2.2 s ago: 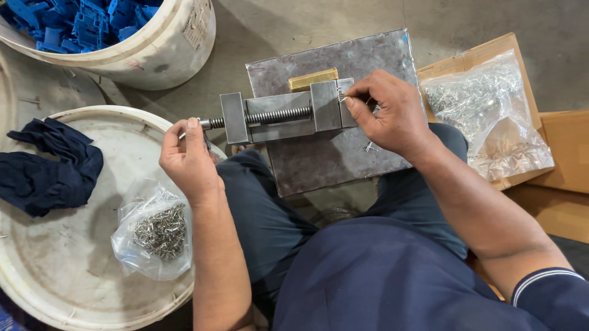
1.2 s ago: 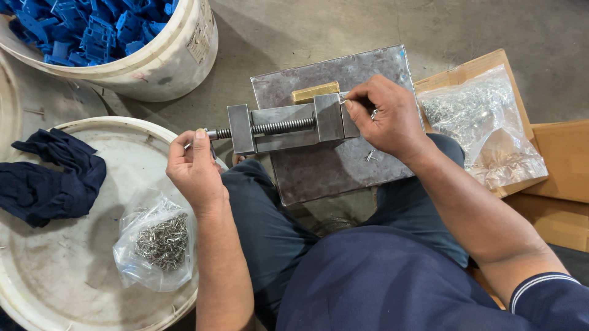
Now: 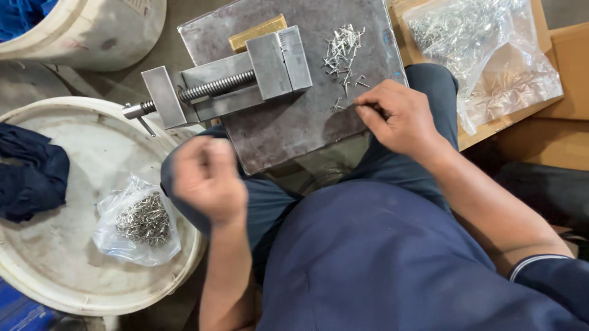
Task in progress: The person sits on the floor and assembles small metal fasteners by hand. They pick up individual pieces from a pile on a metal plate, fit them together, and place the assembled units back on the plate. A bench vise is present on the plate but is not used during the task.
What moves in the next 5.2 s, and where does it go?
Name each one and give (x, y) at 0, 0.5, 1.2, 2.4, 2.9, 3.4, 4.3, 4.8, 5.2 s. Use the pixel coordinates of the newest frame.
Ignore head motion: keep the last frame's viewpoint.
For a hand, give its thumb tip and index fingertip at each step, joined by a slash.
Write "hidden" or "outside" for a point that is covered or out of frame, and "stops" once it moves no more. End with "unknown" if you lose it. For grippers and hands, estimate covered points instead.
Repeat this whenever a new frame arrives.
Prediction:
small metal pin: hidden hidden (335, 111) (310, 59) (291, 56) hidden hidden hidden hidden
small metal pin: hidden hidden hidden hidden hidden (332, 118) (336, 107) (298, 61) hidden
left hand: (215, 141)/(209, 138) (337, 126)/(328, 117) (331, 120)/(330, 120) (331, 126)/(331, 136) (332, 126)/(332, 136) (330, 124)/(330, 123) (335, 123)/(339, 122) (340, 122)/(340, 115) (334, 117)/(336, 110)
right hand: (359, 109)/(360, 102) (348, 104)/(351, 99) (344, 113)/(344, 106) (321, 61)/(325, 53) (299, 57)/(299, 47) (339, 124)/(342, 116) (339, 108)/(341, 101) (303, 60)/(306, 54) (317, 61)/(314, 52)

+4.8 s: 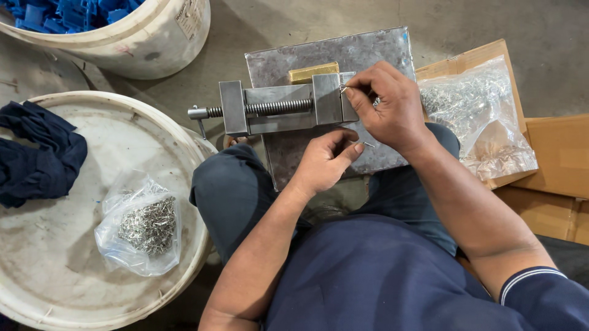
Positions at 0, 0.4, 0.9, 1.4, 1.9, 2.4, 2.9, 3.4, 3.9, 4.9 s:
small metal pin: (368, 144) (368, 144) (366, 140) (364, 132) (362, 138) (344, 90) hidden hidden hidden hidden
small metal pin: hidden hidden hidden hidden hidden hidden hidden hidden (372, 123) (352, 104)
left hand: (361, 148)/(359, 143) (357, 142)/(357, 138) (352, 142)/(351, 138) (362, 148)/(357, 136) (360, 147)/(358, 139) (360, 149)/(355, 134) (359, 147)/(354, 133) (355, 145)/(352, 131) (356, 146)/(353, 133) (351, 142)/(351, 140)
right hand: (348, 89)/(351, 85) (359, 92)/(358, 84) (369, 146)/(370, 138) (371, 131)/(367, 131) (366, 139)/(367, 133) (350, 92)/(353, 86) (357, 95)/(357, 87) (384, 132)/(388, 124) (373, 131)/(379, 124) (360, 103)/(363, 98)

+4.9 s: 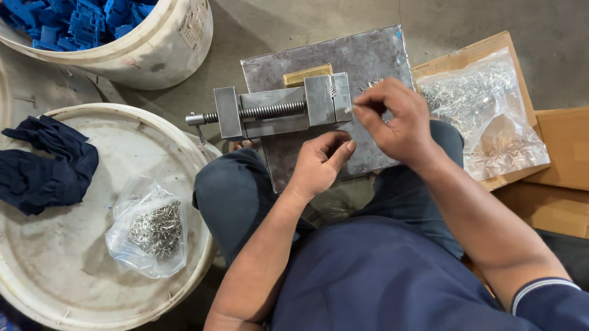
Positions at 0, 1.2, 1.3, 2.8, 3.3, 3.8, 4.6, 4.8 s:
small metal pin: hidden hidden hidden (373, 143) (367, 140) (366, 149) (355, 114) (342, 96)
left hand: (352, 147)/(351, 144) (351, 149)/(349, 140) (351, 147)/(349, 138) (352, 156)/(368, 125) (351, 157)/(363, 126) (355, 157)/(366, 132) (361, 154)/(358, 140) (362, 154)/(359, 142)
right hand: (357, 108)/(360, 103) (396, 113)/(397, 107) (396, 126)/(397, 120) (381, 149)/(381, 142) (374, 151)/(376, 143) (372, 152)/(374, 152) (365, 114)/(368, 110) (351, 97)/(354, 91)

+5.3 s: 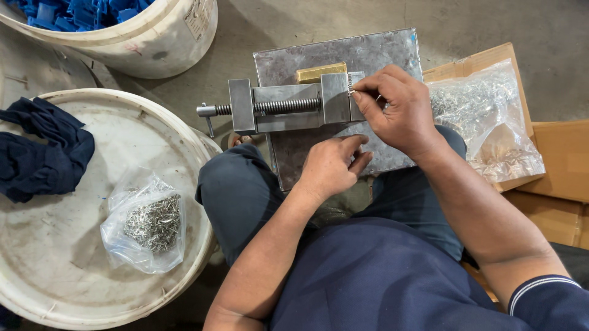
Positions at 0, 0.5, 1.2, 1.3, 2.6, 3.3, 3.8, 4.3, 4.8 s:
small metal pin: hidden hidden hidden hidden hidden hidden (395, 128) (388, 142) (387, 140)
left hand: (370, 155)/(366, 142) (368, 157)/(360, 151) (369, 160)/(361, 151) (370, 160)/(359, 154) (372, 160)/(358, 160) (372, 158)/(368, 145) (365, 157)/(362, 144) (367, 155)/(365, 145) (369, 156)/(366, 148)
right hand: (357, 93)/(359, 87) (353, 125)/(355, 105) (352, 121)/(359, 94) (353, 123)/(358, 98) (348, 129)/(357, 96) (382, 124)/(387, 100) (402, 134)/(404, 126) (394, 147)/(395, 141) (391, 143)/(390, 137)

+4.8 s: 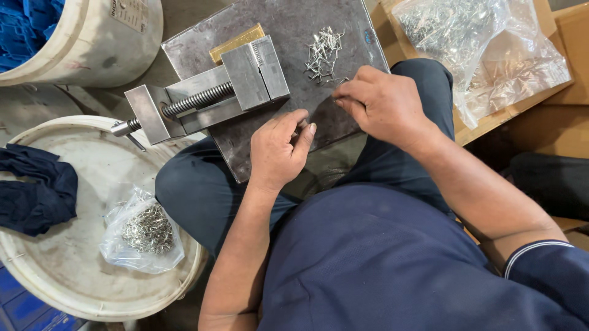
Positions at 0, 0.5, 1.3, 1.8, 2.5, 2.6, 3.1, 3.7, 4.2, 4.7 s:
small metal pin: (334, 99) (324, 102) (310, 118) (255, 70) (250, 67) hidden hidden hidden hidden hidden
right hand: (339, 101)/(338, 95) (324, 105)/(326, 97) (321, 119)/(320, 114) (267, 71)/(266, 63) (262, 70)/(256, 59) (274, 65)/(269, 54) (354, 79)/(354, 71) (346, 99)/(344, 91) (323, 104)/(328, 89) (324, 101)/(333, 88)

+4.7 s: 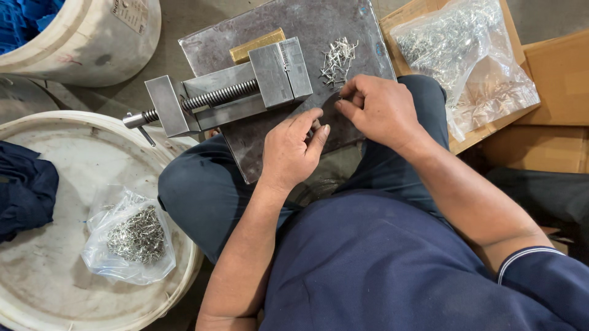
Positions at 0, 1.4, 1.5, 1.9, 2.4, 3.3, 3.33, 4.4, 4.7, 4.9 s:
small metal pin: (340, 97) (342, 103) (339, 104) (338, 111) (338, 98) (294, 73) (293, 72) (297, 77) (293, 81) hidden
left hand: (326, 128)/(321, 113) (326, 129)/(322, 114) (327, 129)/(322, 114) (327, 125)/(322, 110) (321, 115)/(319, 114) (327, 123)/(325, 117) (327, 123)/(325, 117) (332, 126)/(327, 116) (330, 125)/(326, 118) (327, 120)/(323, 113)
right hand: (339, 104)/(347, 94) (348, 105)/(345, 96) (348, 104)/(346, 98) (345, 111)/(349, 104) (343, 107)/(340, 96) (303, 74)/(308, 65) (302, 73)/(307, 65) (302, 77)/(305, 68) (302, 86)/(302, 75) (326, 81)/(325, 71)

